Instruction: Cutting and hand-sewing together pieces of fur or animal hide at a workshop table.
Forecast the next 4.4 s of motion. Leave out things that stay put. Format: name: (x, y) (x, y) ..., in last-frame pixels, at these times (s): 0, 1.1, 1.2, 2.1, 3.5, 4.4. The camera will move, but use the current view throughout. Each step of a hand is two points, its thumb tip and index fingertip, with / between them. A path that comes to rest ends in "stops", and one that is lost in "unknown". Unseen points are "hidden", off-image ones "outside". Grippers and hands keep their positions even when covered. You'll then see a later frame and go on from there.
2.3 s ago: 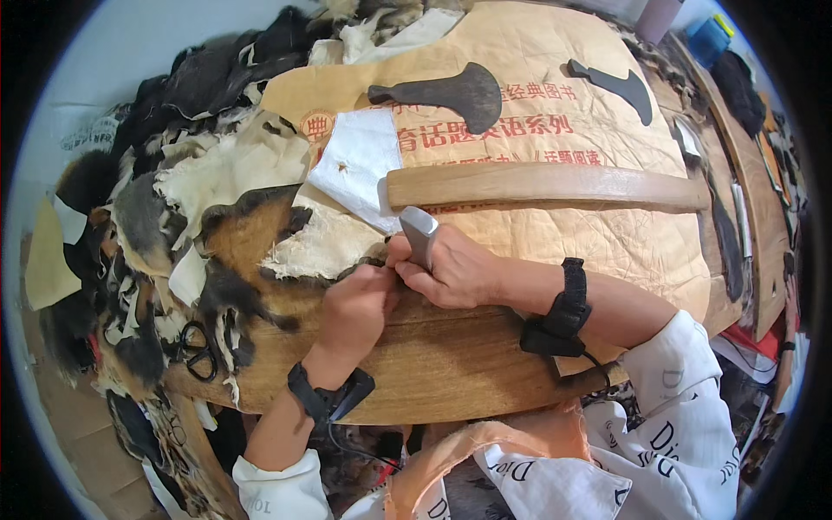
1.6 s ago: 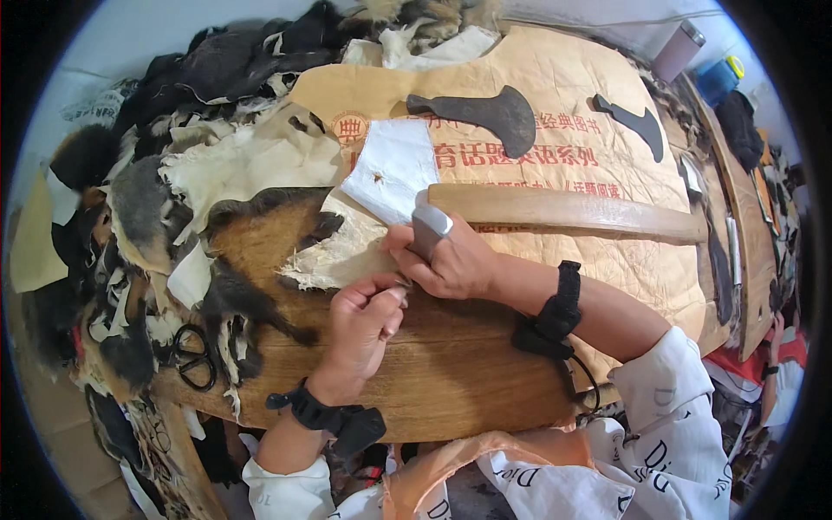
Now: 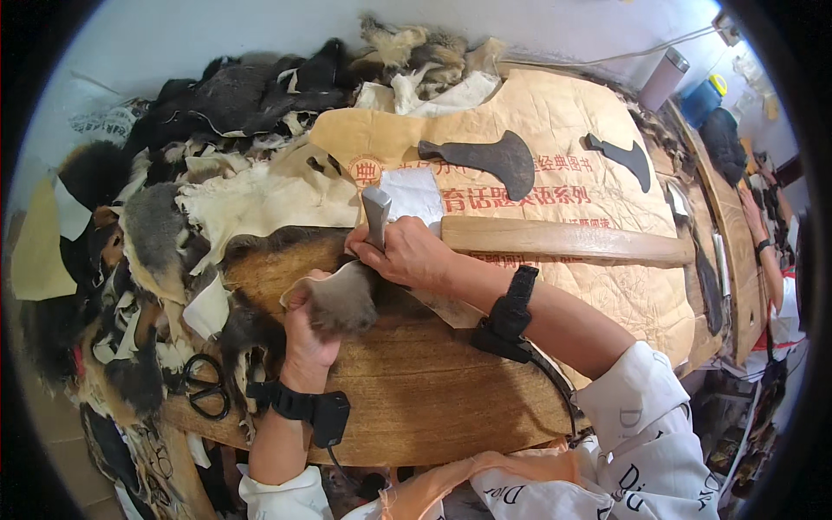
silver half-moon fur knife: (377, 221) (376, 195) (376, 196) (375, 187) (485, 207) (621, 246)
cream hide offcut with grey-brown fur: (333, 299) (388, 387) (388, 387) (388, 387) (344, 340) (355, 350)
long wooden slat: (578, 239) (578, 239) (578, 239) (578, 239) (578, 239) (597, 235)
tan paper pattern with red lettering: (539, 201) (539, 201) (539, 201) (539, 201) (539, 201) (568, 226)
left hand: (317, 288)/(324, 281) (346, 262)/(343, 262) (340, 254)/(339, 254) (338, 256)/(339, 254) (320, 359)/(317, 332) (557, 398)/(585, 355)
right hand: (358, 250)/(356, 246) (357, 230)/(354, 235) (355, 230)/(353, 235) (353, 224)/(349, 233) (509, 229)/(503, 221) (628, 254)/(610, 231)

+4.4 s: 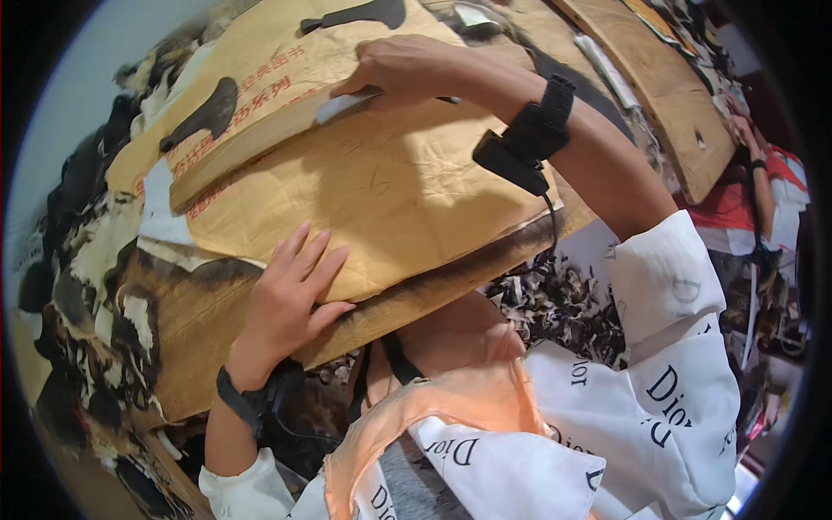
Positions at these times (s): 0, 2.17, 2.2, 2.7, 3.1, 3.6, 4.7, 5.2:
silver half-moon fur knife: (361, 100) (444, 202) (444, 203) (546, 106) (429, 199) (420, 214) (366, 215) (381, 160)
long wooden slat: (325, 108) (351, 125) stops
tan paper pattern with red lettering: (306, 117) (270, 105) stops
large cream hide with dark fur edge: (422, 279) (389, 200) (389, 201) (409, 197) (392, 208) (380, 216) (373, 206) (386, 219)
small dark fur trimming: hidden hidden hidden hidden hidden hidden (403, 299) (334, 283)
left hand: (341, 310)/(340, 250) (333, 261)/(335, 252) (333, 261)/(336, 251) (340, 259)/(338, 250) (389, 300)/(382, 293) (419, 308)/(413, 304) (377, 305)/(377, 296) (310, 281)/(310, 266)
right hand: (376, 103)/(336, 95) (459, 212)/(455, 199) (460, 213)/(456, 199) (550, 61)/(505, 92) (404, 243)/(389, 241) (399, 255)/(383, 253) (362, 252)/(352, 247) (394, 186)/(381, 174)

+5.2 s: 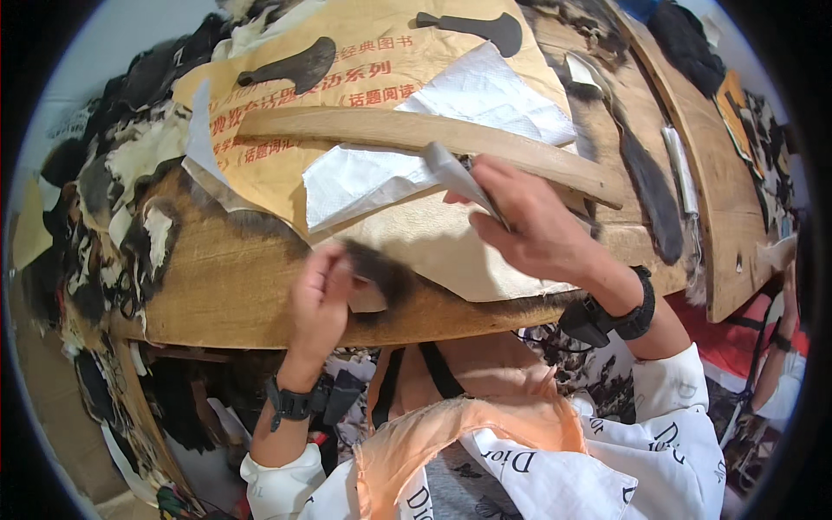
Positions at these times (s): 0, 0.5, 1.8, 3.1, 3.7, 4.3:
silver half-moon fur knife: (465, 185) (300, 249) (343, 276) (323, 251) (361, 137) (454, 120)
tan paper pattern with red lettering: (367, 81) (367, 81) (367, 81) (367, 81) (367, 81) (398, 90)
small dark fur trimming: hidden hidden (418, 281) (482, 336) hidden hidden
left hand: (349, 266)/(353, 251) (381, 296)/(375, 249) (376, 294)/(373, 283) (360, 259)/(364, 261) (390, 209)/(392, 165) (196, 72)/(199, 74)
right hand: (467, 213)/(460, 198) (311, 274)/(318, 231) (412, 317)/(414, 305) (479, 308)/(476, 302) (357, 169)/(363, 133) (526, 59)/(530, 53)

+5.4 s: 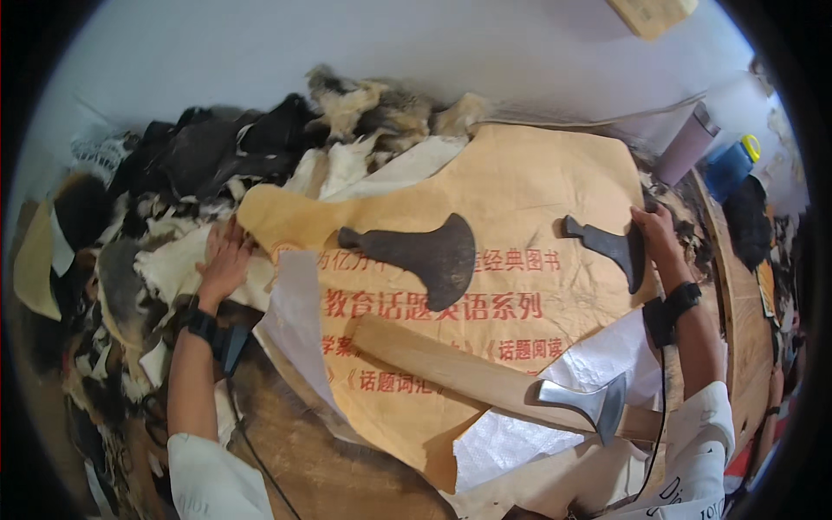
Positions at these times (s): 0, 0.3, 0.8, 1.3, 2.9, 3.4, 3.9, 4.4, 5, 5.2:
tan paper pattern with red lettering: (481, 305) (474, 294) (513, 283) stops
long dark fur strip with cream end: hidden hidden (686, 350) (697, 379) outside outside outside outside (613, 497) (617, 500)
left hand: (250, 254)/(245, 228) (250, 242)/(252, 223) (346, 400)/(337, 346) (447, 386)/(445, 343) outside (490, 490)/(479, 488) outside/(511, 502) outside/(514, 494) outside/(525, 501) outside/(524, 503)
right hand: (634, 207)/(635, 205) (641, 211)/(651, 201) (686, 294)/(688, 288) (670, 338)/(668, 331) outside (552, 514)/(559, 516) (550, 512)/(559, 515) (567, 507)/(578, 502) (672, 485)/(672, 463) (669, 489)/(681, 462)

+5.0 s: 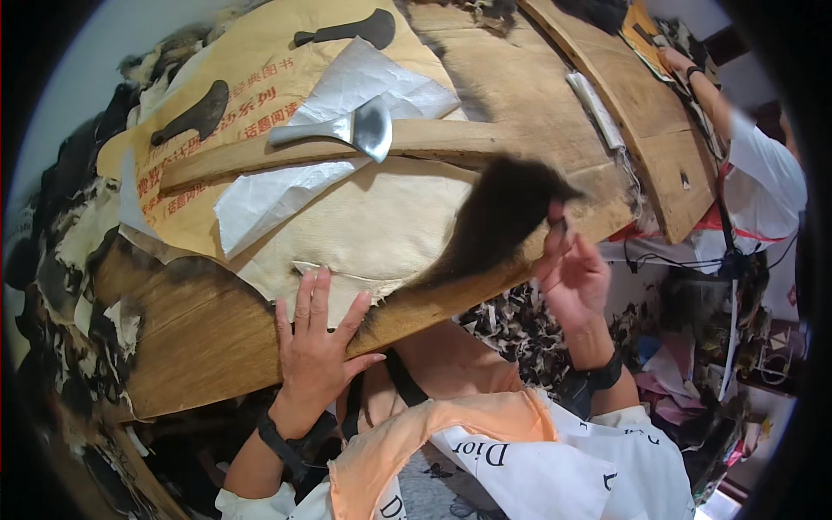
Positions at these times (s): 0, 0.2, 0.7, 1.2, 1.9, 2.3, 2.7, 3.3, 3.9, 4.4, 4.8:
silver half-moon fur knife: (345, 130) (345, 130) (341, 126) (341, 110) (380, 296) (363, 297) (358, 298) (409, 301) (370, 136) (344, 156) (344, 156)
cream hide offcut with grey-brown fur: (123, 324) (123, 324) (123, 324) (123, 324) (123, 324) (123, 324) (123, 324) (123, 324) (123, 324) (153, 310) (149, 319)
long dark fur strip with cream end: (465, 247) (458, 240) (449, 254) (449, 254) (449, 254) (465, 230) (447, 247) (416, 229) stops
tiny cream hide trimming: hidden hidden hidden hidden hidden hidden (303, 309) (281, 382) hidden hidden hidden
left hand: (374, 362)/(366, 294) (375, 362)/(366, 296) (380, 358)/(370, 295) (377, 358)/(367, 300) (301, 268)/(304, 252) (311, 269)/(309, 264) (297, 298)/(299, 296) (265, 374)/(268, 369) (177, 359)/(188, 360) (134, 301)/(137, 299) (128, 297)/(136, 298)
right hand: (588, 234)/(568, 206) (568, 223)/(558, 181) (373, 127)/(370, 117) (336, 120)/(336, 106) (354, 281)/(339, 270) (336, 289)/(331, 275) (337, 283)/(331, 265) (402, 266)/(386, 240) (386, 154)/(383, 129) (261, 199)/(254, 196) (154, 326)/(164, 320)

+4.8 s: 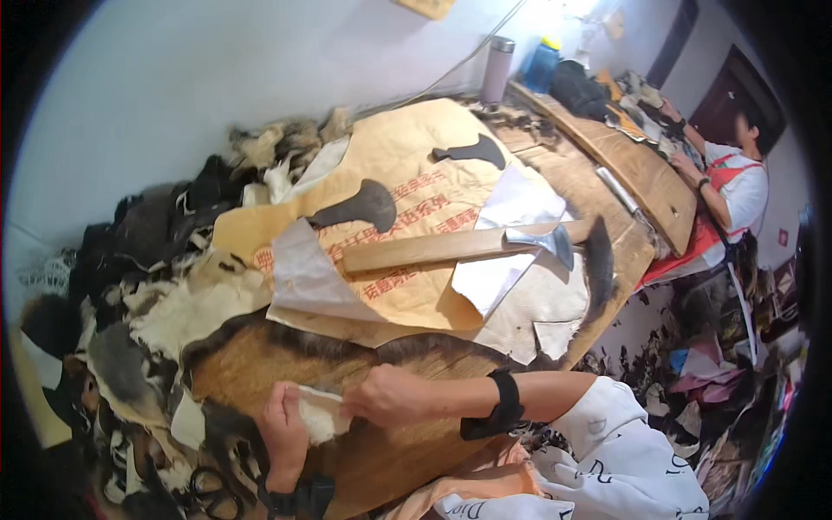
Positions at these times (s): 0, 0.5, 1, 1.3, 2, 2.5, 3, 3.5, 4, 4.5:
cream hide offcut with grey-brown fur: (321, 413) (381, 193) (376, 176) stops
ragged dark pelt with cream underside: (221, 435) (221, 435) (243, 432) (239, 437) (332, 376) (323, 382) (374, 419) (400, 427) (396, 412) (402, 416)
left hand: (294, 391)/(298, 393) (267, 420)/(265, 413) (239, 464)/(231, 467) (244, 462)/(232, 468) (212, 426)/(211, 422) (235, 362)/(227, 347) (281, 376)/(250, 362) (286, 374)/(253, 346) (249, 358)/(236, 349) (257, 351)/(254, 364)
right hand: (348, 416)/(354, 410) (409, 234)/(396, 240) (343, 358)/(342, 353) (247, 432)/(241, 418) (406, 362)/(403, 354) (288, 346)/(292, 333) (335, 378)/(353, 373) (356, 410)/(380, 406) (369, 388)/(379, 369) (329, 427)/(299, 393)

